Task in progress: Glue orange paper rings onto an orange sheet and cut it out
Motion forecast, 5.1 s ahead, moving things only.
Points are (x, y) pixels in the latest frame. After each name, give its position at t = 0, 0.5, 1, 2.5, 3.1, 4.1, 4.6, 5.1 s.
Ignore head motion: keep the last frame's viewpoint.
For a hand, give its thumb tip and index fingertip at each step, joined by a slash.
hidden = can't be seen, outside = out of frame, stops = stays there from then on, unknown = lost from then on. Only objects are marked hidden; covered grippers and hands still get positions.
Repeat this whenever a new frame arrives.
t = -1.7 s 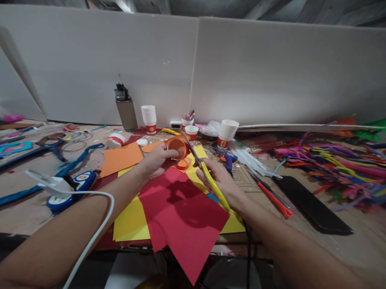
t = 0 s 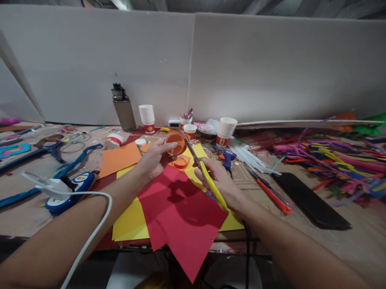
orange paper ring on orange backing: (176, 143) (177, 147) (178, 148) (177, 148) (175, 148) stops
left hand: (178, 144)/(177, 140) (182, 147)/(181, 144) (183, 148)/(181, 144) (182, 146)/(182, 143) (180, 145)/(180, 141) (180, 146)/(181, 142) (183, 148)/(182, 145) (183, 147)/(184, 146)
right hand: (193, 170)/(200, 175) (193, 170)/(192, 168) (194, 172)/(196, 173) (193, 171)/(193, 171) (192, 174)/(199, 177) stops

